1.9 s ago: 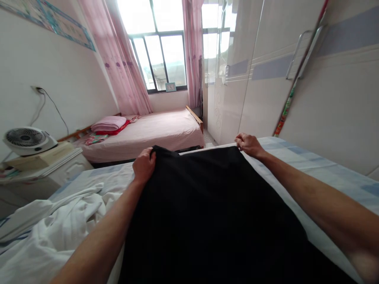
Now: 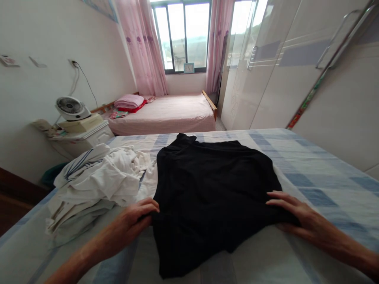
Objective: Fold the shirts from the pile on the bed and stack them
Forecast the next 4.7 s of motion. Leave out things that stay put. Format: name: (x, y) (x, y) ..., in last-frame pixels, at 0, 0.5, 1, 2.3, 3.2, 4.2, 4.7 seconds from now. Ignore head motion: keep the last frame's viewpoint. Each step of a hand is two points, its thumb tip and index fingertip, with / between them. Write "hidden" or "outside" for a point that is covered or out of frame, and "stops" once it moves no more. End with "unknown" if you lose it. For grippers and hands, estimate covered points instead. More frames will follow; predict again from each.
black polo shirt with white collar: (213, 193) (217, 158) (216, 158) hidden (212, 168) (218, 161) (221, 151)
left hand: (154, 212)/(159, 216) (159, 139)/(161, 145) (170, 156)/(168, 162) unknown
right hand: (280, 217)/(272, 205) (257, 145)/(258, 145) (262, 160)/(261, 161) (272, 150)/(269, 150) (297, 174)/(293, 172) (249, 122)/(250, 121) (305, 83)/(308, 80)

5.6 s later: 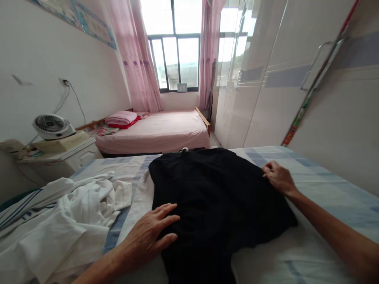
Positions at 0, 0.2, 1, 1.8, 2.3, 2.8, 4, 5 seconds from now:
black polo shirt with white collar: (216, 201) (215, 201) (206, 201) (210, 202) (208, 175) (197, 175) (195, 177) (194, 177)
left hand: (174, 238)/(181, 221) (167, 204)/(171, 203) (148, 176)/(148, 177) outside/(184, 237) (164, 173)/(162, 180) (150, 214)/(146, 216) (146, 209)/(151, 203) (150, 206)/(154, 201)
right hand: (265, 169)/(265, 171) (265, 167)/(269, 174) (235, 154)/(237, 157) (282, 229)/(272, 213) (264, 164)/(261, 164) unknown

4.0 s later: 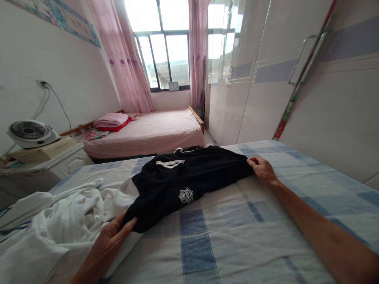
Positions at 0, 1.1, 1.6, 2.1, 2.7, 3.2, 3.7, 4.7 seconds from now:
black polo shirt with white collar: (189, 177) (188, 178) (187, 177) (196, 187) (199, 201) (205, 214) (206, 209) (206, 213)
left hand: (138, 218)/(143, 210) (141, 214)/(147, 207) (123, 202)/(133, 192) (149, 253)/(149, 239) unknown
right hand: (247, 161)/(246, 163) (249, 163)/(248, 165) (254, 155)/(251, 155) (255, 182)/(254, 183) (277, 180)/(272, 173) (248, 169)/(249, 170) (224, 153)/(225, 157) (259, 178)/(255, 176)

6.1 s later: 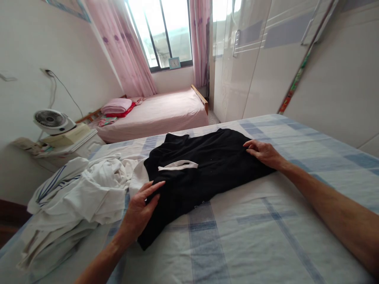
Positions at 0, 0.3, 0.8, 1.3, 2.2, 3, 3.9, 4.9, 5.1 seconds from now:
black polo shirt with white collar: (198, 170) (199, 170) (200, 172) (203, 178) (203, 176) (201, 180) (201, 179) (205, 177) (205, 178)
left hand: (160, 194)/(164, 183) (161, 188)/(166, 177) (166, 173)/(170, 169) (165, 149)/(162, 148) (160, 187)/(167, 185) (153, 172)/(158, 162) (152, 178)/(164, 168) (177, 166)/(181, 160) (174, 164)/(177, 159)
right hand: (247, 151)/(244, 147) (240, 150)/(238, 143) (239, 147)/(235, 144) (213, 133)/(211, 133) (242, 148)/(233, 145) (215, 170)/(209, 170) (214, 167)/(201, 162) (232, 132)/(233, 134) (237, 128)/(238, 132)

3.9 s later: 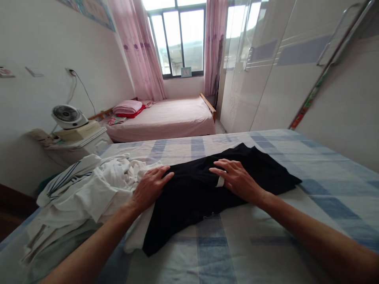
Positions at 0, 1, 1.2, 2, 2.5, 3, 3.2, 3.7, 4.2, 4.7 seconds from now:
left hand: (160, 183)/(173, 174) (186, 173)/(190, 167) (182, 170)/(186, 165) (192, 176)/(198, 168) (197, 187)/(203, 174) (198, 192)/(204, 173) unknown
right hand: (225, 178)/(212, 172) (243, 143)/(243, 145) (248, 140)/(248, 144) (252, 153)/(253, 154) (244, 149)/(239, 145) (247, 140)/(247, 142) (249, 141)/(249, 141) (266, 149)/(262, 153) (260, 157)/(260, 159) (237, 162)/(235, 154)

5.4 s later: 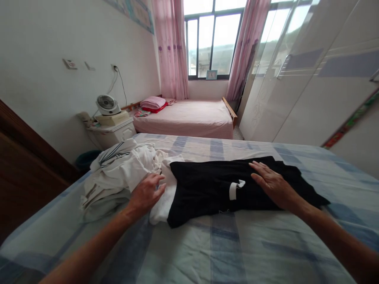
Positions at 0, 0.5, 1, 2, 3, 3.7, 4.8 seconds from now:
black polo shirt with white collar: (231, 187) (228, 186) (229, 185) (265, 179) (290, 158) (252, 153) (230, 174)
left hand: (166, 183)/(167, 180) (166, 189)/(164, 194) (192, 178)/(186, 181) (274, 203)/(278, 190) (251, 131)/(253, 130) (226, 154)/(237, 153) (217, 171)/(215, 172)
right hand: (252, 176)/(246, 165) (235, 193)/(229, 177) (236, 186)/(231, 176) (324, 178)/(318, 175) (342, 142)/(327, 135) (296, 169)/(282, 162) (242, 173)/(239, 169)

